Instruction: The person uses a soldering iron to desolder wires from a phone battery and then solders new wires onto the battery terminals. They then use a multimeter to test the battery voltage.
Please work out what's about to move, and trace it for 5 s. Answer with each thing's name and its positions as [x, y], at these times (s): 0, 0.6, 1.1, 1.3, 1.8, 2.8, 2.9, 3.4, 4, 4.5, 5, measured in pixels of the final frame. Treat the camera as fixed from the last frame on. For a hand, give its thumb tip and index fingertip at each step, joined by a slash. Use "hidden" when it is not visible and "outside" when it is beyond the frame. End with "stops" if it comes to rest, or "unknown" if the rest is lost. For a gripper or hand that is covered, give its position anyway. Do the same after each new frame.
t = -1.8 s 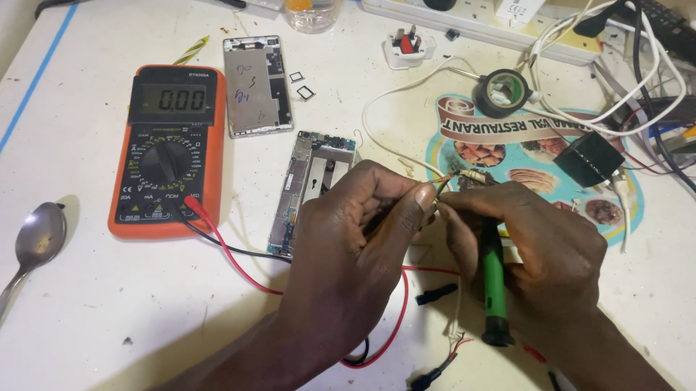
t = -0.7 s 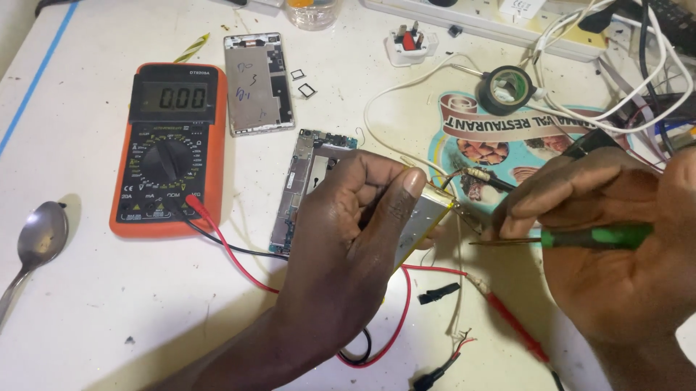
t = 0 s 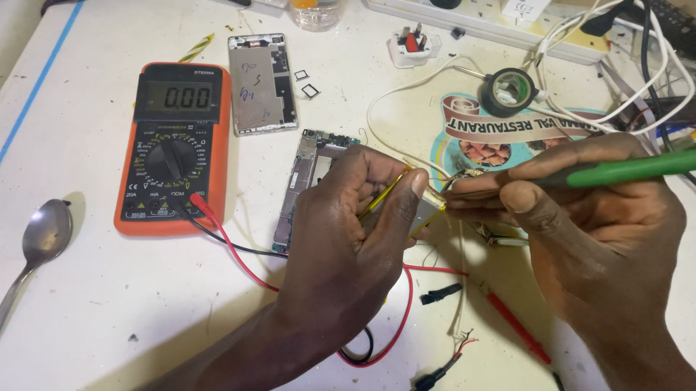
silver phone battery with yellow edges: [400, 215] [401, 220] [402, 219] [398, 219] [394, 224] [438, 229] [430, 217] [409, 213] [399, 235] [416, 246] [418, 253]
green-handled screwdriver: [604, 174] [579, 170] [605, 162] [549, 191] [521, 204] [482, 204] [484, 205] [607, 148] [490, 189] [452, 190] [452, 190]
strip of beige masking tape: [433, 198] [434, 208] [439, 205] [435, 199] hidden hidden [449, 211] [547, 142] hidden hidden hidden
left hand: [418, 177]/[409, 197] [419, 189]/[412, 204] [424, 188]/[411, 202] [418, 185]/[408, 204] [427, 200]/[422, 212] [451, 227]/[452, 216] [443, 222]/[443, 214] [431, 210]/[435, 204] [416, 180]/[416, 189] [440, 202]/[427, 214] [434, 195]/[426, 217]
right hand: [510, 190]/[522, 170] [494, 194]/[502, 182] [523, 188]/[520, 171] [471, 208]/[476, 196] [467, 226]/[467, 200] [461, 228]/[476, 205] [467, 226]/[469, 215] [574, 164]/[553, 170] [478, 183]/[481, 174] [450, 220]/[448, 229] [457, 213]/[460, 227]

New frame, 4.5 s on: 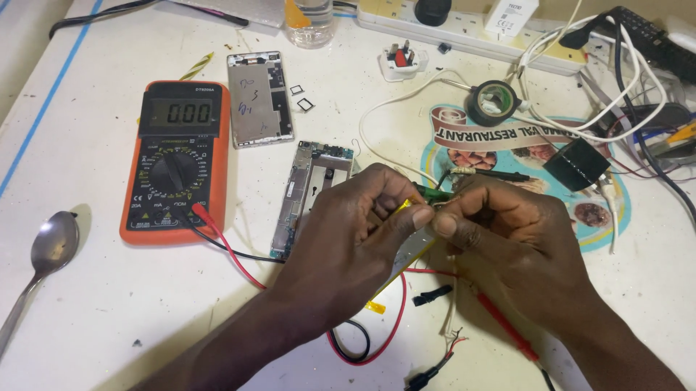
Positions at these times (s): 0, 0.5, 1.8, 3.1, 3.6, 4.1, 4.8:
silver phone battery with yellow edges: [407, 248] [410, 255] [423, 218] [449, 230] [436, 261] [494, 188] [427, 251]
strip of beige masking tape: hidden hidden hidden [482, 201] [459, 223] [536, 153] hidden
left hand: [428, 206]/[417, 217] [422, 200]/[416, 221] [373, 197]/[373, 163] [367, 156]/[377, 147] [331, 215]/[357, 214] [388, 280]/[387, 260] [380, 186]/[374, 187]
right hand: [439, 223]/[437, 231] [445, 217]/[449, 230] [561, 143]/[587, 170] [480, 227]/[507, 209] [456, 249]/[483, 229] [518, 183]/[546, 168] [438, 231]/[461, 217]

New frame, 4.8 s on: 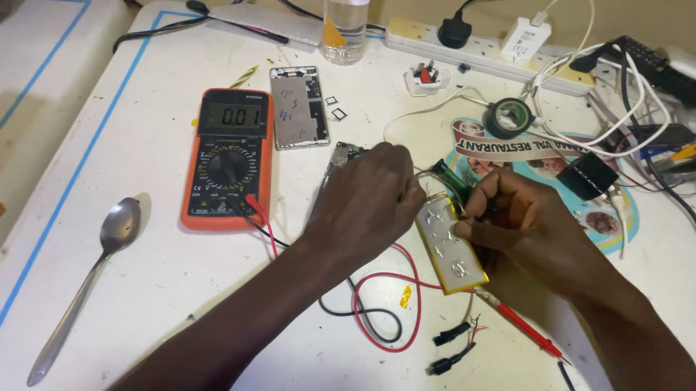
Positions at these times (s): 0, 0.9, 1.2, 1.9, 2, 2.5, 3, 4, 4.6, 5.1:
silver phone battery with yellow edges: [449, 243] [449, 242] [449, 242] [449, 242] [449, 242] [479, 251] [466, 229] [456, 245] [443, 249] [444, 256]
black multimeter probe: hidden [432, 188] [412, 186] [419, 181] [421, 180] [419, 174] [416, 200] [422, 193] [397, 153] [390, 161]
red multimeter probe: [527, 328] [527, 328] [497, 303] [553, 184] [504, 207] [523, 215] [540, 212] [528, 217] [495, 228] [508, 210]
strip of beige masking tape: hidden hidden hidden [515, 207] [511, 214] [492, 246] [528, 244] [510, 250] [466, 245] [479, 232]
left hand: [407, 185]/[401, 186] [440, 200]/[438, 216] [417, 194]/[384, 217] [423, 212]/[427, 216] [410, 213]/[423, 218] [417, 200]/[417, 212] [438, 213]/[428, 208] [430, 205]/[417, 200] [410, 154]/[393, 167] [415, 184]/[414, 196]
right hand: [457, 228]/[479, 215] [495, 300]/[498, 244] [503, 314]/[516, 304] [533, 189]/[508, 221] [483, 230]/[509, 250] [464, 249]/[507, 244] [490, 233]/[544, 236] [508, 238]/[520, 242] [447, 238]/[490, 236] [512, 183]/[462, 200]

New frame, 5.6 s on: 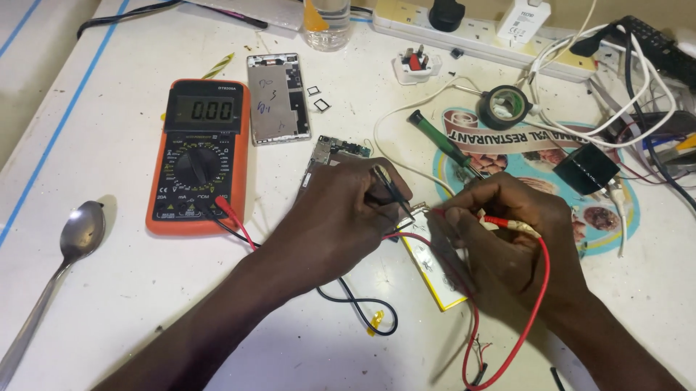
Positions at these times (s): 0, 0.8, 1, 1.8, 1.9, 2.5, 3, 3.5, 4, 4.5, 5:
silver phone battery with yellow edges: [435, 261] [435, 261] [435, 261] [435, 261] [435, 261] [435, 261] [435, 261] [435, 261] [435, 261] [409, 259] [457, 217]
black multimeter probe: [396, 193] [394, 196] [393, 199] [395, 198] [395, 197] [395, 196] [395, 195] [395, 195] [378, 178] [377, 179] [370, 170]
red multimeter probe: [489, 220] [476, 225] [478, 226] [482, 234] [484, 235] [484, 236] [481, 237] [481, 237] [488, 216] [450, 226] [513, 210]
strip of beige masking tape: [486, 223] [470, 226] [469, 225] [472, 227] [472, 227] [472, 229] [471, 230] [471, 230] [447, 254] [426, 276] [484, 238]
left hand: [395, 216]/[404, 221] [391, 217]/[379, 227] [393, 218]/[376, 228] [389, 221]/[393, 225] [386, 224]/[388, 226] [387, 223]/[391, 224] [393, 220]/[395, 222] [387, 223]/[391, 227] [368, 209]/[386, 198] [371, 203]/[386, 203] [397, 188]/[422, 179]
right hand: [456, 215]/[451, 213] [445, 219]/[442, 223] [443, 218]/[441, 226] [437, 220]/[436, 237] [438, 220]/[439, 238] [439, 221]/[453, 241] [445, 225]/[449, 240] [444, 227]/[446, 238] [452, 208]/[440, 208] [402, 278]/[420, 227] [464, 219]/[478, 221]

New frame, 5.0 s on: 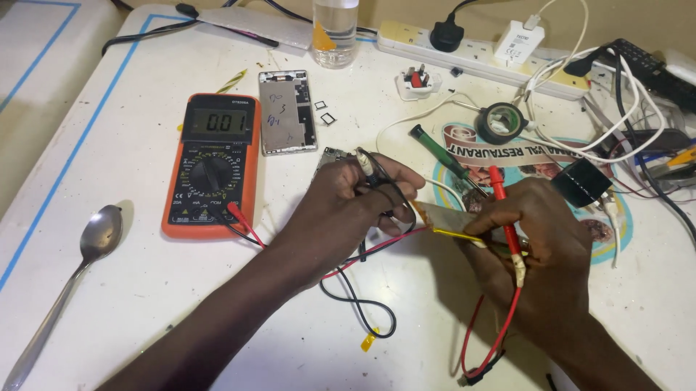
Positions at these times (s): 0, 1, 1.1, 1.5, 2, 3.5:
silver phone battery with yellow edges: [452, 223] [446, 229] [445, 229] [443, 237] [453, 248] [458, 204]
black multimeter probe: [373, 179] [370, 199] [367, 198] [371, 198] [386, 210] [367, 205]
red multimeter probe: [506, 217] [470, 221] [468, 219] [482, 218] [489, 213] [509, 222]
strip of beige masking tape: [478, 243] [447, 266] [453, 268] [489, 241] [490, 233] [486, 253]
left hand: [398, 196]/[421, 188] [425, 216]/[424, 198] [425, 217]/[422, 199] [425, 220]/[429, 200] [425, 221]/[437, 203] [431, 189]/[429, 218]
right hand: [461, 226]/[473, 227] [414, 260]/[434, 218] [417, 258]/[429, 217] [448, 235]/[441, 227] [451, 220]/[453, 219] [463, 222]/[470, 225]

